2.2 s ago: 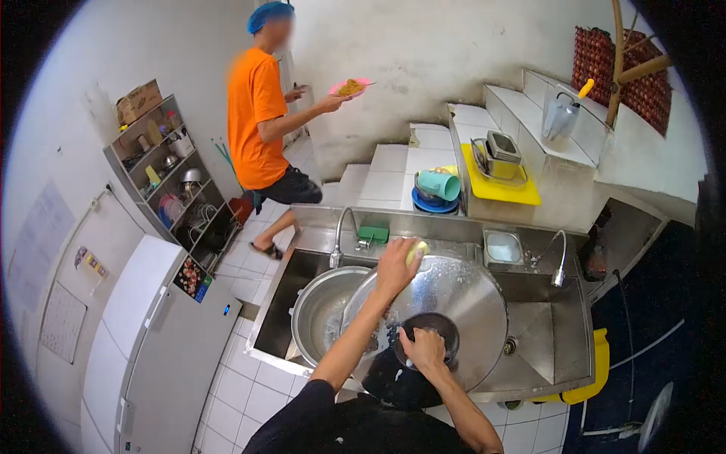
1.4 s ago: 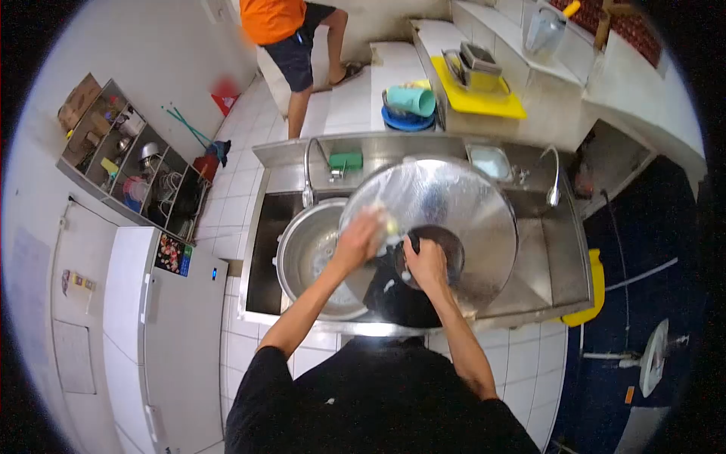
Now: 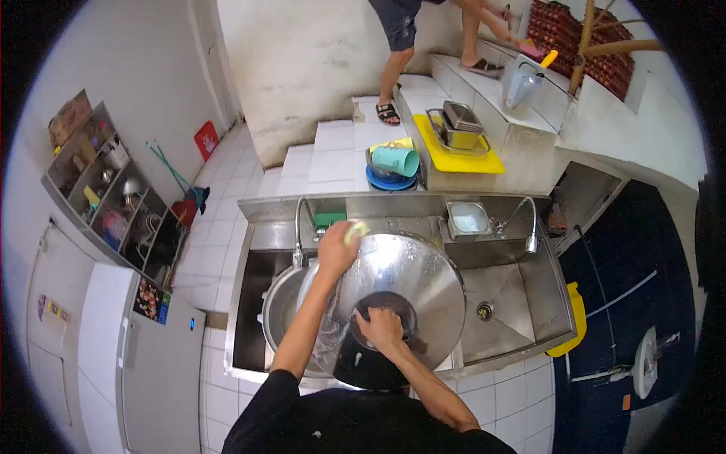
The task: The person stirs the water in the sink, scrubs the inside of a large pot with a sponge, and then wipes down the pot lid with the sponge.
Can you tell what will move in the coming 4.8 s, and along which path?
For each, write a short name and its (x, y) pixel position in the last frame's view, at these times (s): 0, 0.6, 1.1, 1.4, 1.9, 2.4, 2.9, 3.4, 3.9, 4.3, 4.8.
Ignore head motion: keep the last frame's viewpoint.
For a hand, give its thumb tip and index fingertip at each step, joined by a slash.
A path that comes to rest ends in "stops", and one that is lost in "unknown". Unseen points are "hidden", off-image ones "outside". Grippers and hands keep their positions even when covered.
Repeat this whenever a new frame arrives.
large steel pot lid: (386, 314) (379, 310) (373, 304) (372, 300) (377, 304) (378, 305) (368, 309) (391, 312) (387, 305) (382, 302) (389, 303)
yellow sponge: (355, 233) (364, 228) (369, 224) (398, 232) (373, 221) (394, 250) (362, 252) (337, 269) (366, 316) (366, 306) (369, 314)
left hand: (356, 235)/(352, 226) (364, 227)/(360, 223) (372, 227)/(366, 219) (397, 235)/(394, 221) (388, 229)/(387, 216) (393, 264)/(398, 252) (363, 256)/(362, 244) (341, 270)/(333, 262) (367, 319)/(371, 307) (367, 315)/(372, 301) (370, 316)/(366, 303)
right hand: (359, 313)/(373, 319) (352, 321)/(364, 322) (345, 321)/(357, 319) (342, 320)/(349, 318) (348, 327)/(359, 321) (346, 316)/(357, 315) (340, 318)/(353, 318) (375, 298)/(384, 313) (397, 285)/(390, 304) (391, 279)/(382, 298) (414, 283)/(401, 298)

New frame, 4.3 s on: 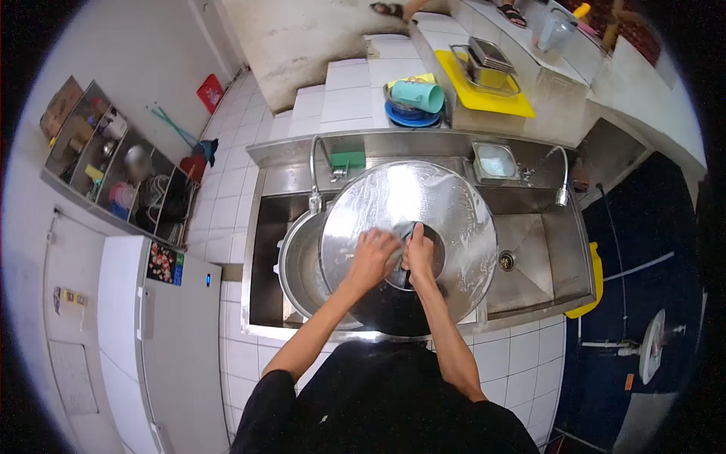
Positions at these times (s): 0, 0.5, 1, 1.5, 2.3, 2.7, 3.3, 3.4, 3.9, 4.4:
large steel pot lid: (410, 250) (418, 252) (430, 254) (442, 254) (442, 262) (440, 256) (432, 255) (426, 253) (427, 250) (443, 239)
yellow sponge: (392, 254) (396, 263) (397, 250) (383, 201) (353, 181) (339, 206) (356, 172) (383, 170) (333, 220) (395, 255)
left hand: (393, 264)/(399, 249) (397, 266)/(392, 251) (398, 257)/(395, 245) (387, 205)/(384, 188) (348, 181)/(344, 178) (337, 208)/(332, 201) (358, 178)/(351, 163) (384, 177)/(372, 158) (334, 219)/(330, 213) (395, 264)/(397, 246)
right hand: (419, 224)/(409, 246) (444, 229)/(430, 246) (465, 240)/(448, 256) (460, 237)/(441, 261) (428, 254)/(421, 290) (443, 244)/(432, 280) (397, 253)/(394, 279) (389, 253)/(393, 276) (430, 236)/(424, 269) (454, 223)/(437, 262)

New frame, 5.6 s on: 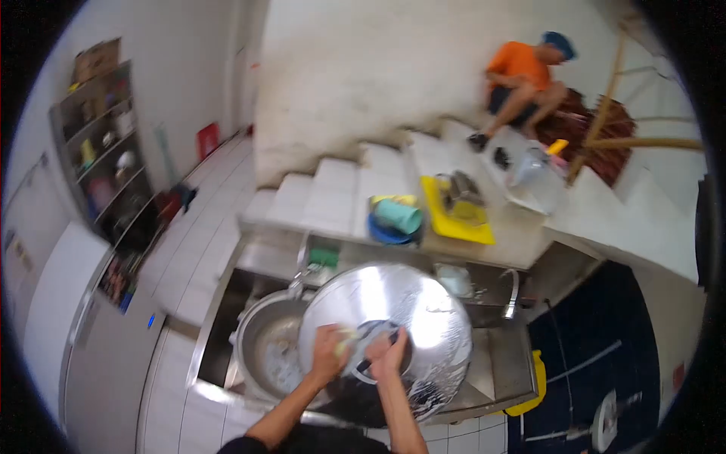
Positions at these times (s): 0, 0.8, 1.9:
large steel pot lid: (385, 345) (371, 344) (321, 340)
yellow sponge: (345, 342) (331, 369) (270, 306)
left hand: (350, 345)/(348, 335) (332, 364)/(328, 353) (273, 305)/(268, 302)
right hand: (405, 327)/(390, 348) (399, 321)/(384, 339) (305, 324)/(313, 340)

